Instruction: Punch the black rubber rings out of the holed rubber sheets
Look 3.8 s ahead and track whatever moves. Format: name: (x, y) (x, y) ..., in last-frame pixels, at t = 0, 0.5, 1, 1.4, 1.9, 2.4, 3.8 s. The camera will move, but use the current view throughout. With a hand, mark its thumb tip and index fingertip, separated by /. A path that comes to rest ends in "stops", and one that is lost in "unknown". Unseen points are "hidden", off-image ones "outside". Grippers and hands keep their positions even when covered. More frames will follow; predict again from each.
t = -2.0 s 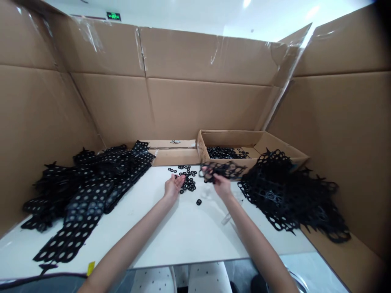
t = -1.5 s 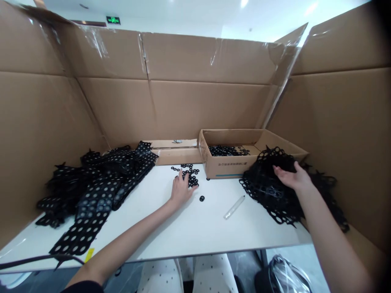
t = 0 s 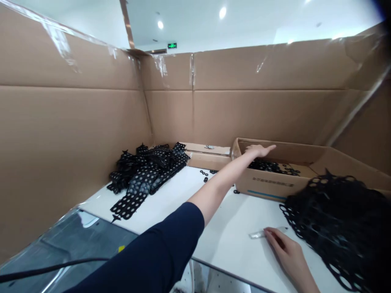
white pen-shaped tool: (266, 233) (264, 231) (264, 234) (264, 234) (267, 234) (269, 234) (279, 232)
black perforated rubber sheet with rings: hidden hidden hidden (155, 153) (159, 137) (213, 168) (221, 214)
left hand: (276, 145)/(261, 150) (260, 143)/(251, 136) unknown
right hand: (266, 234)/(265, 232) (266, 235)/(264, 231) (262, 232)/(266, 237) (263, 232)/(267, 237) (264, 230)/(267, 237) (265, 230)/(268, 237) (287, 237)/(277, 226)

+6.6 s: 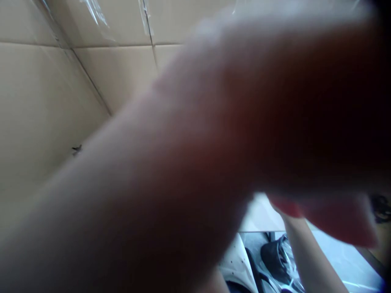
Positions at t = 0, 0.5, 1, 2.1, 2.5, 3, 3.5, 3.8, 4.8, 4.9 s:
white pen-shaped tool: hidden (274, 188) (265, 183) (210, 167) (209, 168) (207, 172) (213, 169) (212, 171) (213, 168) (215, 168)
black perforated rubber sheet with rings: hidden (238, 184) (238, 184) (215, 181) stops
right hand: (260, 171)/(251, 171) (263, 178)/(253, 176) (256, 176)/(247, 174) (208, 167)/(206, 167) (205, 168)/(204, 168) (204, 171)/(200, 172) (211, 169)/(211, 170) (210, 171)/(209, 172) (209, 167)/(211, 170) (210, 165)/(212, 170)

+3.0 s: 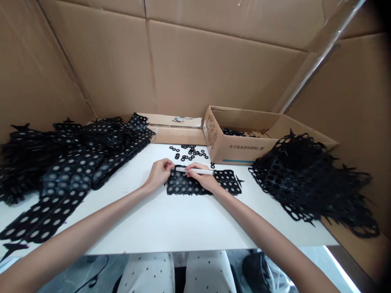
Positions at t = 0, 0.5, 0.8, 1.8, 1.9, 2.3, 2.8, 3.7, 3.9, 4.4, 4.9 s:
white pen-shaped tool: (194, 171) (202, 169) (200, 170) (201, 168) (203, 168) (202, 168) (201, 172) (207, 168) stops
left hand: (174, 165)/(174, 168) (174, 165)/(172, 168) (174, 165)/(172, 168) (172, 164)/(171, 167) (172, 164)/(172, 167) (182, 170)/(181, 169) (181, 168)/(180, 169) (179, 167)/(180, 168) (180, 166)/(180, 165) (187, 171)/(182, 169) (187, 168)/(184, 168)
right hand: (190, 170)/(186, 170) (198, 168)/(199, 170) (197, 171)/(196, 171) (196, 166)/(199, 170) (199, 164)/(200, 170) (201, 162)/(199, 170) (192, 169)/(193, 176) (200, 161)/(200, 172) (195, 164)/(198, 174) (199, 162)/(199, 173) (196, 163)/(197, 172)

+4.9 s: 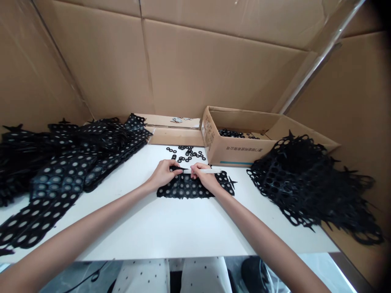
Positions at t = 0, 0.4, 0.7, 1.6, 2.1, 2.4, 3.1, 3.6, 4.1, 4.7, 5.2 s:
white pen-shaped tool: (202, 171) (208, 168) (210, 167) (205, 173) (215, 167) (214, 168) (208, 171) (216, 167) (211, 168) (220, 165) (214, 167)
black perforated rubber sheet with rings: (195, 185) (194, 185) (192, 184) (191, 185) (191, 185) (191, 185) (188, 185) (187, 185) stops
left hand: (182, 170)/(180, 170) (179, 171)/(177, 172) (178, 174)/(180, 174) (184, 170)/(184, 172) (184, 170)/(183, 171) (183, 170)/(182, 171) (190, 172)/(186, 173) (188, 170)/(185, 172) (186, 167)/(184, 169) stops
right hand: (191, 166)/(192, 175) (196, 163)/(201, 173) (202, 160)/(199, 169) (194, 168)/(193, 171) (205, 167)/(203, 169) (204, 168)/(202, 170) (196, 174)/(197, 171) (204, 168)/(205, 170) (198, 171)/(200, 171) (208, 166)/(210, 169) (202, 170)/(203, 172)

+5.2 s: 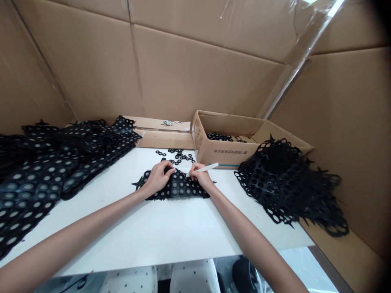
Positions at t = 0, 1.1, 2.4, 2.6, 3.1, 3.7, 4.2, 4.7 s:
white pen-shaped tool: (203, 169) (202, 172) (207, 176) (207, 174) (214, 171) (212, 171) (214, 171) (219, 169)
left hand: (175, 168)/(174, 170) (185, 175)/(182, 174) (188, 172)/(188, 173) (188, 172)/(188, 173) (194, 173)/(192, 173) (191, 171)/(191, 173) (191, 171)/(191, 171) (198, 171)/(197, 170)
right hand: (191, 173)/(192, 174) (190, 174)/(193, 174) (196, 176)/(196, 175) (197, 175)/(198, 174) (202, 172)/(203, 173) (200, 173)/(201, 173) (201, 173)/(201, 172) (207, 171)/(207, 170)

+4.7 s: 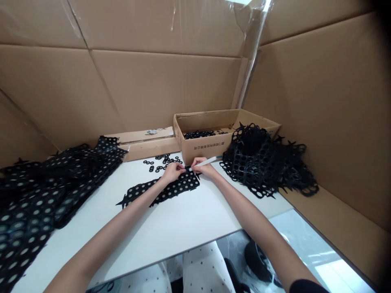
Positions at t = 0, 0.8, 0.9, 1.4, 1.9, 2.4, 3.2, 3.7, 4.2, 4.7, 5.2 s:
white pen-shaped tool: (203, 164) (198, 167) (198, 166) (206, 161) (206, 161) (207, 161) (207, 161) (206, 162) (204, 164) (217, 155) (234, 149)
black perforated rubber sheet with rings: (162, 188) (161, 190) (161, 190) (163, 187) (162, 190) (162, 190) (162, 190) (162, 189) (162, 189) (181, 183) (180, 181)
left hand: (186, 170)/(185, 170) (183, 170)/(184, 171) (183, 170)/(184, 171) (184, 169)/(185, 167) (190, 168)/(189, 167) (189, 168)/(189, 168) (190, 168)/(188, 168) (189, 167)/(188, 168) (189, 165)/(189, 166) (160, 185)/(154, 179) (158, 188)/(152, 179)
right hand: (192, 168)/(193, 168) (189, 171)/(189, 170) (188, 170)/(189, 170) (195, 166)/(195, 165) (197, 167)/(197, 166) (196, 166)/(196, 165) (197, 166)/(197, 165) (196, 167)/(196, 166) (194, 167)/(194, 167) (207, 159)/(210, 161) (221, 151)/(224, 152)

